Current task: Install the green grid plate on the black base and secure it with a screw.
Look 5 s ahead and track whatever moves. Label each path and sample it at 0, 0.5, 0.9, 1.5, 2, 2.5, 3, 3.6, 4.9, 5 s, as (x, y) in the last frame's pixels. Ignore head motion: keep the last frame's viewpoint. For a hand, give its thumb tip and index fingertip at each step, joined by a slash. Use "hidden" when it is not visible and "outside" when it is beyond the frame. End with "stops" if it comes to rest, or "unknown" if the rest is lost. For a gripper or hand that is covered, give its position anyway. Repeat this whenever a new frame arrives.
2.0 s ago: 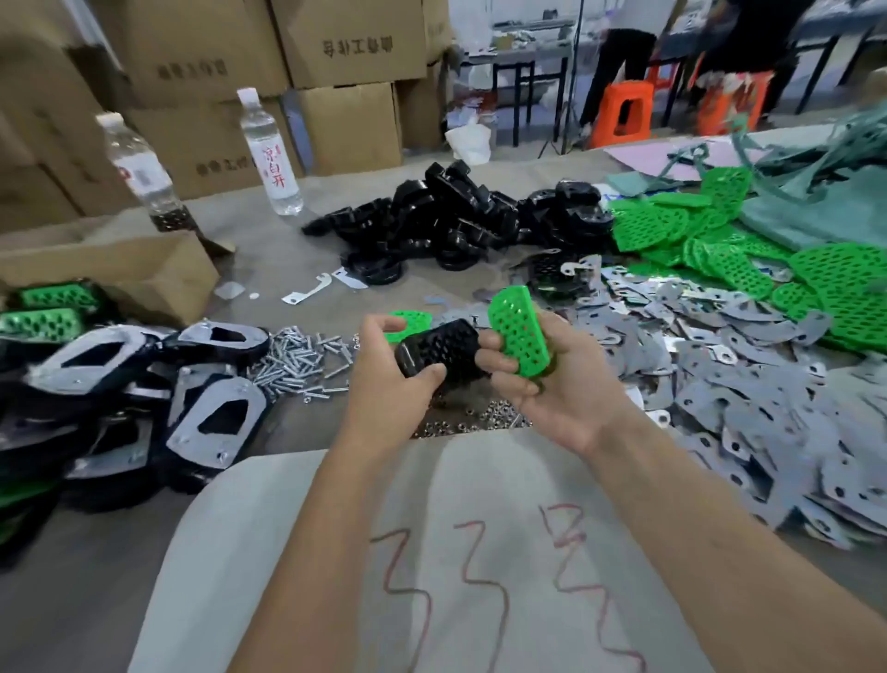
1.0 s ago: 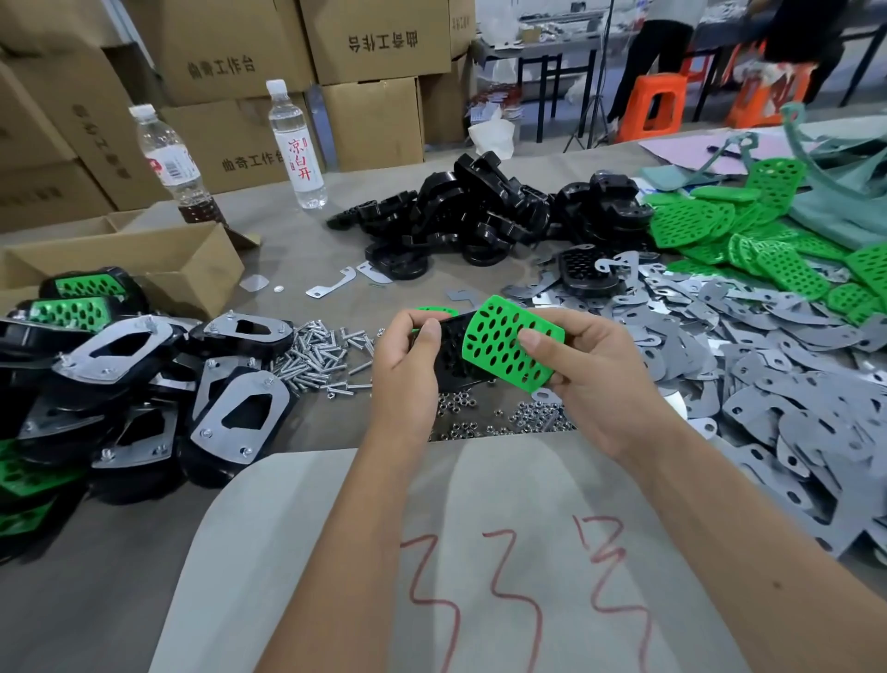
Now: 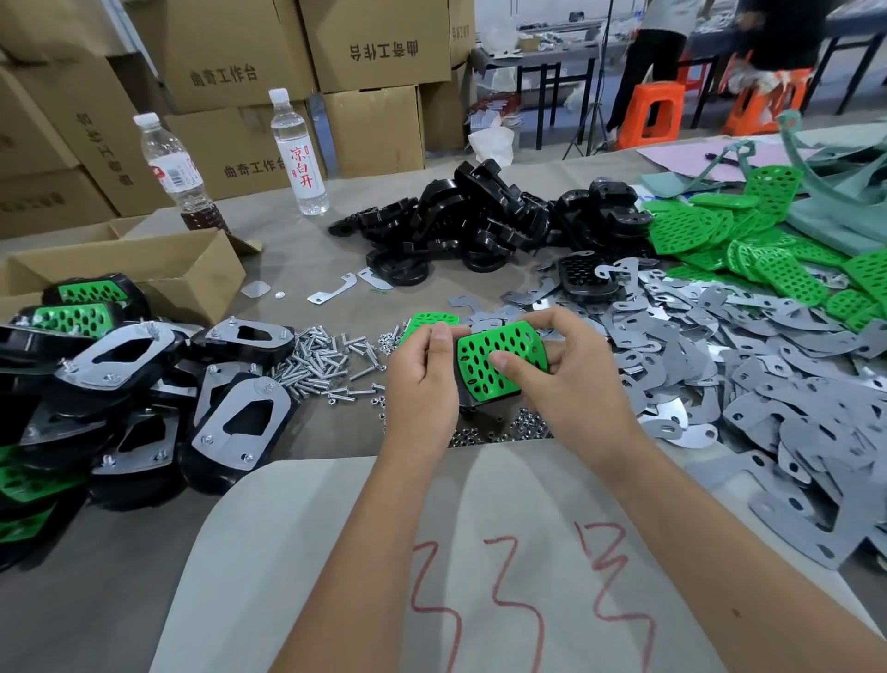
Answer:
black plastic base: (482, 380) (471, 366) (468, 354) (482, 350) (474, 340) (473, 347) (474, 362) (472, 362) (499, 359) (504, 353)
green grid plate: (500, 361) (495, 363) (484, 351) (496, 346) (490, 338) (489, 344) (485, 359) (480, 359) (495, 342) (502, 336)
left hand: (436, 326)/(469, 332) (470, 333)/(474, 336) (474, 363)/(466, 327) (480, 358)/(483, 339) (487, 376)/(491, 340) (479, 354)/(472, 336) (477, 336)/(487, 334) (477, 343)/(469, 340) (479, 338)/(480, 352) (495, 355)/(491, 356)
right hand: (492, 350)/(513, 333) (487, 355)/(513, 341) (505, 344)/(497, 339) (530, 336)/(512, 332) (525, 354)/(501, 345) (515, 358)/(494, 350) (517, 366)/(490, 340) (516, 352)/(496, 336) (523, 349)/(511, 342) (529, 344)/(521, 338)

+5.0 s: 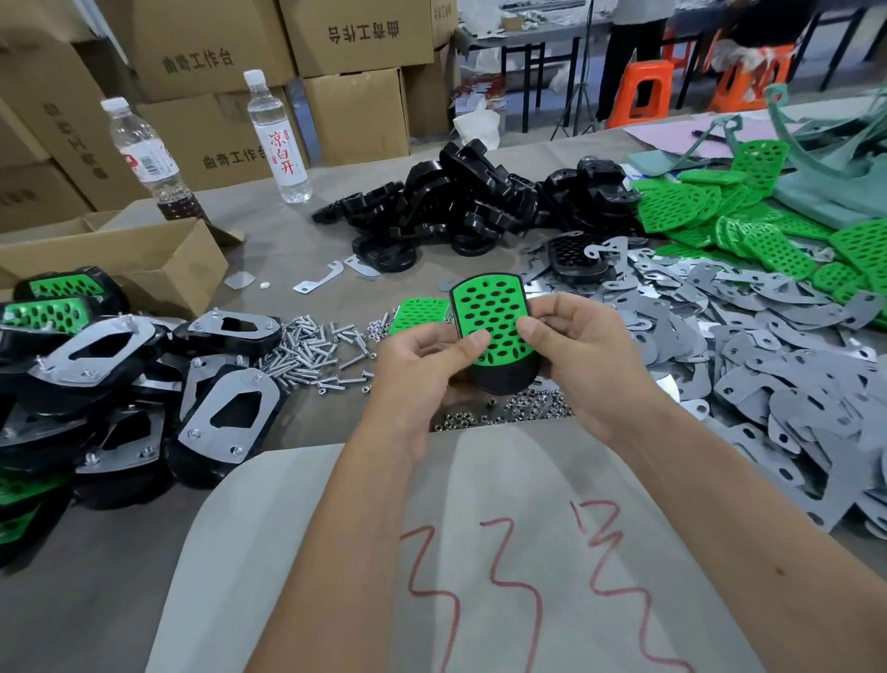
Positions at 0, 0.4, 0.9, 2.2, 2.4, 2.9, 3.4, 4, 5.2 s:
black plastic base: (495, 336) (481, 333) (448, 321) (448, 322) (451, 317) (458, 297) (384, 301) (391, 327) (450, 336)
green grid plate: (492, 319) (482, 317) (450, 310) (450, 310) (454, 306) (460, 284) (386, 287) (395, 317) (463, 336)
left hand: (486, 339)/(482, 340) (462, 324)/(473, 323) (417, 303)/(435, 308) (443, 328)/(443, 307) (446, 330)/(443, 302) (452, 317)/(441, 290) (375, 308)/(360, 288) (390, 340)/(375, 316) (424, 330)/(427, 302)
right hand: (520, 326)/(511, 320) (510, 332)/(493, 326) (469, 337)/(448, 319) (475, 336)/(479, 328) (472, 349)/(473, 343) (483, 310)/(489, 317) (431, 361)/(423, 323) (466, 345)/(448, 331) (454, 339)/(440, 299)

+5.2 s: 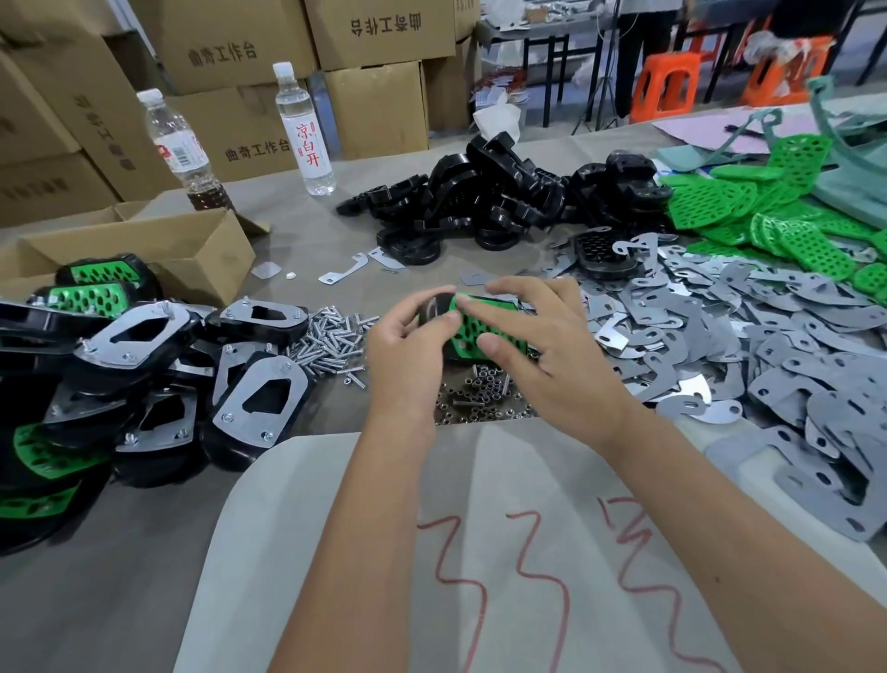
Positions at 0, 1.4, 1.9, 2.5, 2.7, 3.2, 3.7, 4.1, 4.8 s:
black plastic base: (478, 329) (454, 334) (464, 341) (469, 322) (479, 314) (491, 312) (495, 313) (508, 297) (563, 327)
green grid plate: (491, 329) (468, 337) (477, 342) (483, 322) (493, 314) (504, 310) (508, 311) (514, 297) hidden
left hand: (452, 322)/(455, 294) (441, 301)/(445, 294) (446, 308)/(455, 304) (446, 298)/(449, 291) (453, 293)/(459, 280) (481, 331)/(472, 301) (482, 333)/(469, 315) (485, 308)/(488, 303) (547, 326)/(558, 314)
right hand: (483, 331)/(469, 291) (503, 333)/(503, 341) (510, 338)/(517, 348) (513, 308)/(510, 329) (524, 303)/(506, 315) (537, 299)/(519, 309) (534, 311)/(525, 315) (541, 297)/(541, 290) (592, 354)/(573, 287)

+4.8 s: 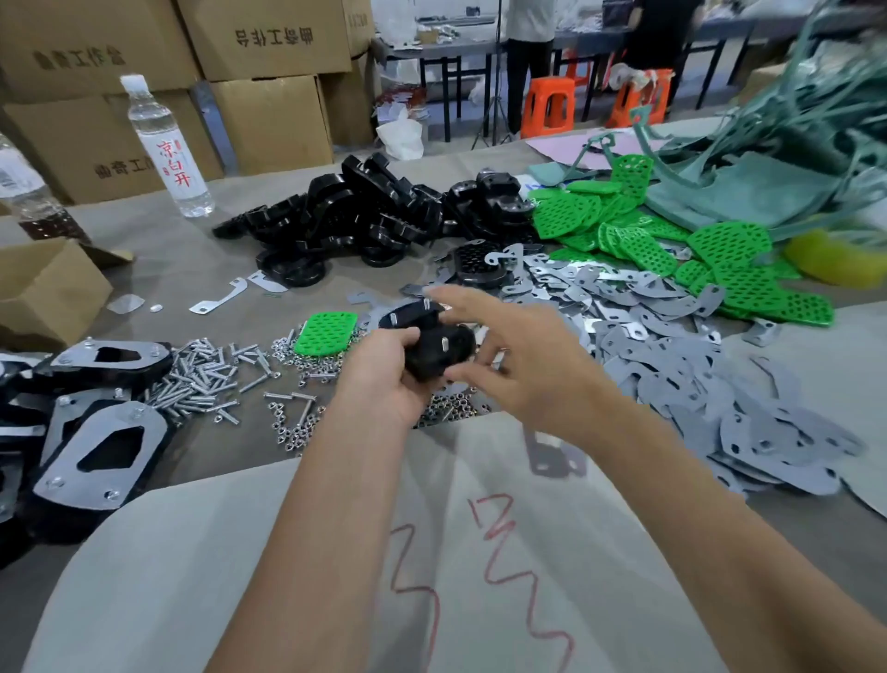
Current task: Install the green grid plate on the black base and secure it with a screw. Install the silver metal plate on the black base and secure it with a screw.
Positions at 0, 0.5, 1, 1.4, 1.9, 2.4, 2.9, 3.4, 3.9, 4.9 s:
black plastic base: (430, 340) (501, 344) (487, 349) (388, 350) (361, 341) (364, 334) (380, 333) (377, 339) (393, 346) (399, 330)
silver metal plate: hidden hidden (616, 294) (444, 273) (380, 323) (383, 330) (399, 327) (394, 333) (409, 345) (414, 330)
left hand: (421, 340)/(428, 328) (519, 336)/(496, 310) (479, 352)/(481, 333) (387, 351)/(380, 334) (360, 339)/(349, 325) (363, 334)/(352, 324) (395, 356)/(374, 323) (389, 362)/(374, 328) (385, 337)/(390, 328) (387, 323)/(378, 317)
right hand: (454, 364)/(429, 303) (631, 359)/(655, 373) (608, 289)/(624, 295) (482, 250)/(460, 257) (395, 349)/(400, 333) (395, 347)/(407, 363) (410, 343)/(418, 360) (399, 347)/(430, 355) (409, 359)/(401, 324) (409, 335)/(408, 308)

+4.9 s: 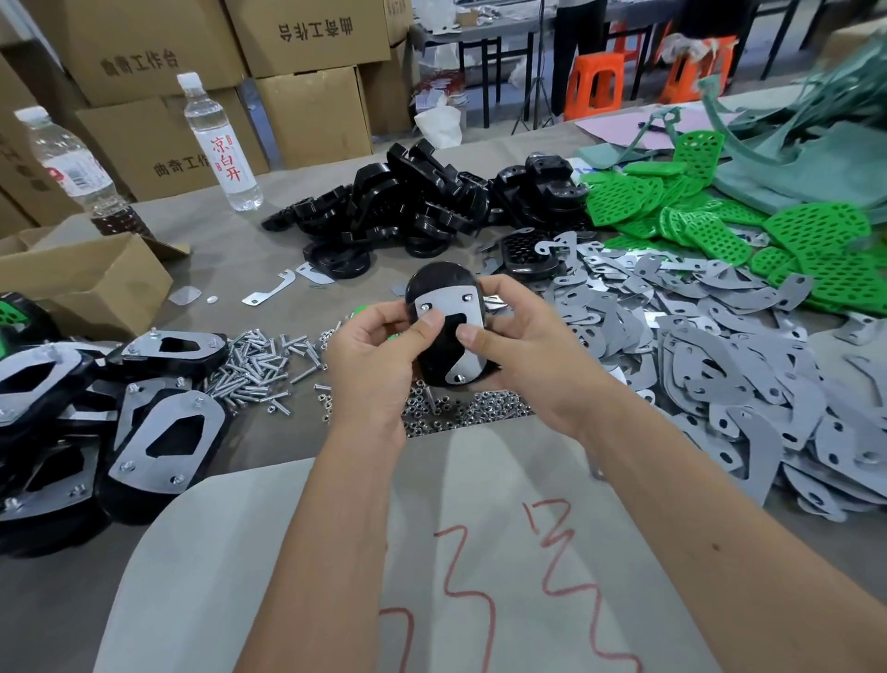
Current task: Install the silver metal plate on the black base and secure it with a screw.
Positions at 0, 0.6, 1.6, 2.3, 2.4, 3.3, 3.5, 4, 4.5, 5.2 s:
black plastic base: (449, 325) (587, 257) (473, 325) (450, 328) (447, 330) (413, 356) (427, 358) (429, 362) (428, 360) (438, 362)
silver metal plate: (464, 325) (600, 257) (481, 318) (464, 326) (462, 326) (432, 356) (444, 360) (447, 365) (446, 365) (454, 367)
silver metal plate: hidden hidden (431, 324) (435, 334) (431, 334) (401, 356) (414, 361) (417, 364) (416, 363) (424, 362)
small silver nut: hidden hidden hidden hidden hidden (457, 325) (456, 324) (445, 340) (449, 337) (457, 337)
left hand: (437, 318)/(427, 311) (561, 354)/(557, 356) (444, 341)/(407, 288) (433, 331)/(415, 330) (435, 330)/(432, 322) (412, 335)/(384, 344) (428, 339)/(401, 349) (435, 341)/(413, 345) (434, 341)/(408, 351) (439, 340)/(425, 341)
right hand: (460, 330)/(459, 302) (590, 261)/(608, 248) (474, 327)/(482, 312) (460, 329)/(465, 314) (457, 328)/(459, 312) (463, 327)/(467, 324) (465, 328)/(457, 313) (449, 339)/(451, 334) (454, 344)/(454, 334) (464, 341)/(456, 332)

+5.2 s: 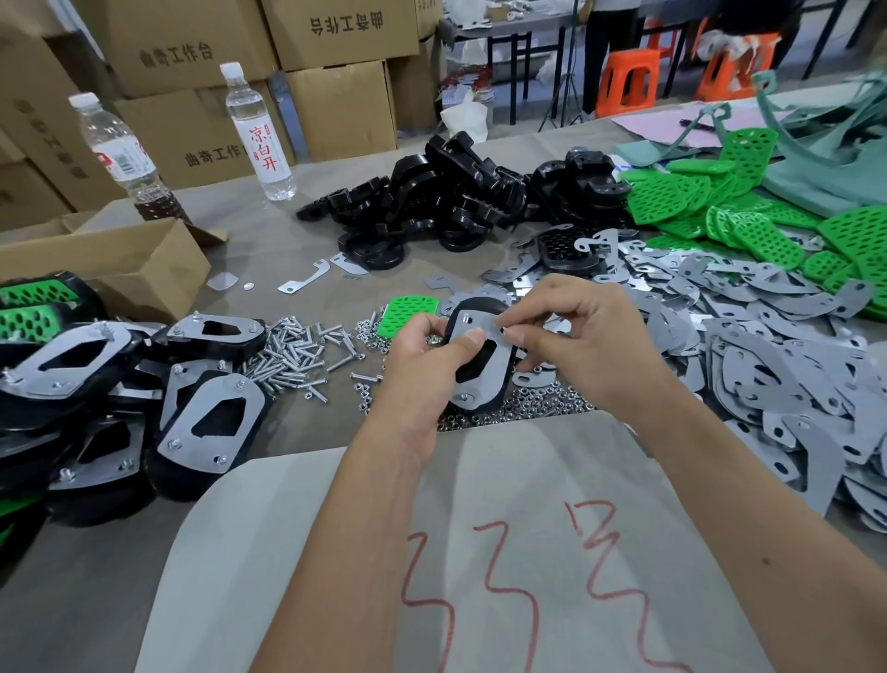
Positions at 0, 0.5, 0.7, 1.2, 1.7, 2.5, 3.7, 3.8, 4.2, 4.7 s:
black plastic base: (478, 355) (479, 360) (481, 364) (484, 364) (473, 352) (476, 352) (453, 341) (453, 340) (449, 341) (424, 340)
silver metal plate: (495, 361) (495, 366) (498, 368) (500, 371) (490, 355) (493, 358) (471, 342) (471, 341) (468, 342) (443, 339)
silver metal plate: (464, 355) (465, 360) (467, 364) (471, 365) (465, 348) (468, 346) (440, 343) (441, 343) (438, 344) (414, 342)
small silver nut: (500, 330) (502, 335) (506, 340) (510, 344) (502, 323) (498, 328) (468, 307) (469, 306) (466, 307) (436, 307)
left hand: (480, 333)/(465, 333) (480, 337)/(467, 336) (484, 341)/(472, 339) (489, 342)/(477, 341) (471, 329)/(456, 333) (477, 327)/(460, 329) (454, 321)/(441, 327) (451, 321)/(437, 327) (449, 320)/(431, 329) (424, 319)/(403, 332)
right hand: (507, 335)/(500, 326) (512, 341)/(500, 333) (512, 348)/(503, 340) (508, 353)/(514, 341) (517, 333)/(506, 324) (505, 336)/(500, 324) (519, 286)/(540, 363) (536, 275)/(545, 349) (501, 317)/(516, 348) (483, 394)/(482, 393)

